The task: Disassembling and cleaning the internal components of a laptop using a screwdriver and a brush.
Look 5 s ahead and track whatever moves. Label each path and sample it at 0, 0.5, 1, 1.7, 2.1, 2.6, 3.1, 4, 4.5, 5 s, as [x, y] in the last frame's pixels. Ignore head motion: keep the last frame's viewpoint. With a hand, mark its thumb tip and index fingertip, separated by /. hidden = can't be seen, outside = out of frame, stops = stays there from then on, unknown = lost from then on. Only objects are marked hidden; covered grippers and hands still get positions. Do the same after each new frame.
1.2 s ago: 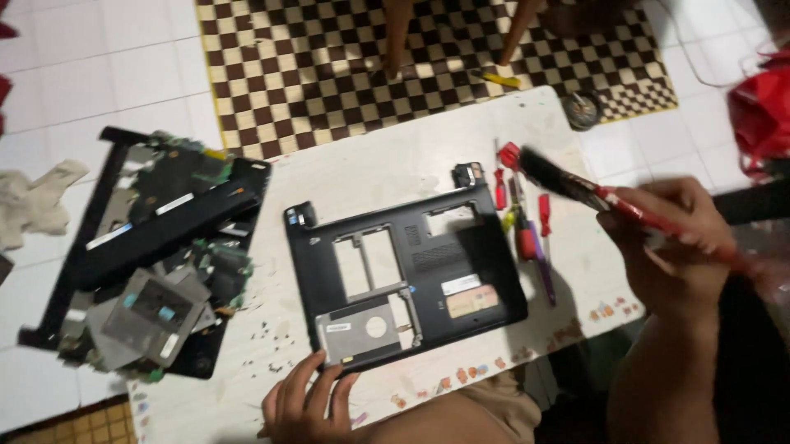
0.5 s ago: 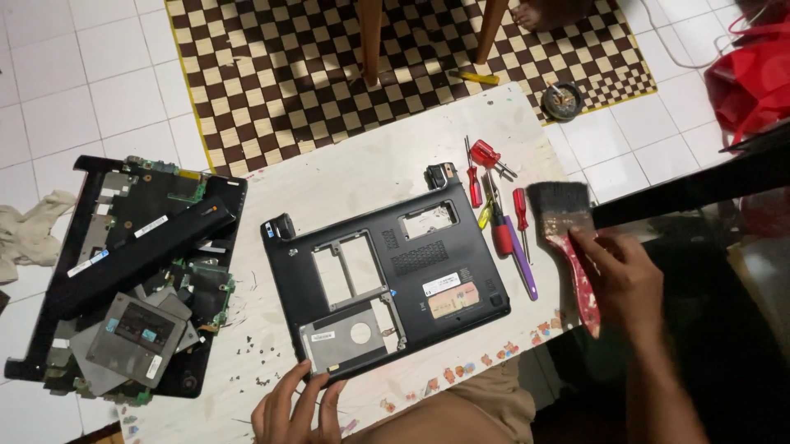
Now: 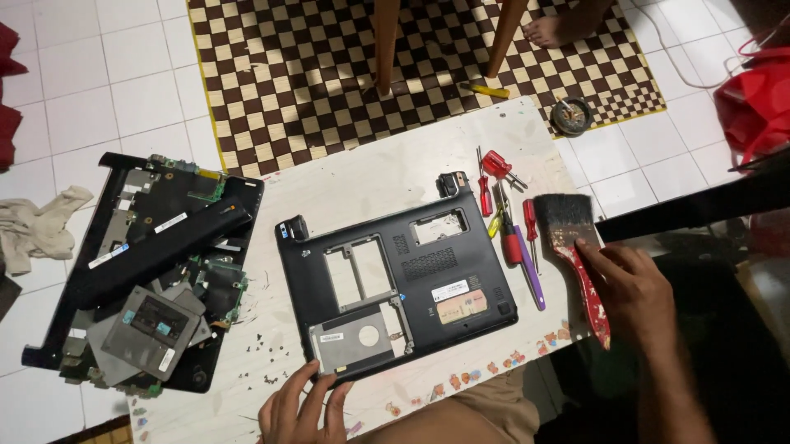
purple and white toothbrush: [525, 259] [525, 259] [525, 259] [525, 259] [525, 259] [511, 254] [511, 256] [518, 226] [447, 273] [431, 280]
right hand: [588, 279]/[582, 244] [599, 295]/[578, 248] [524, 271]/[535, 259] [503, 252]/[523, 242] [527, 270]/[540, 251] [522, 277]/[538, 273] [529, 275]/[536, 274] [543, 276]/[548, 260] [493, 311]/[483, 272] [485, 316]/[468, 277]

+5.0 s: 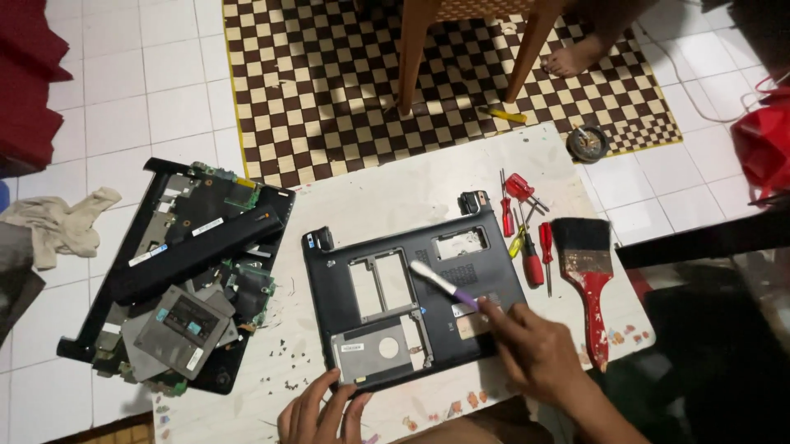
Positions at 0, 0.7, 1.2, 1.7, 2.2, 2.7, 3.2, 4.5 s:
purple and white toothbrush: [459, 294] [469, 279] [517, 269] [509, 280] [482, 289] [467, 283] [460, 271] [505, 275]
right hand: [501, 335]/[486, 296] [508, 326]/[487, 284] [544, 318]/[536, 275] [535, 330]/[530, 291] [513, 338]/[505, 300] [501, 328]/[493, 288] [493, 314]/[485, 276] [531, 319]/[530, 284]

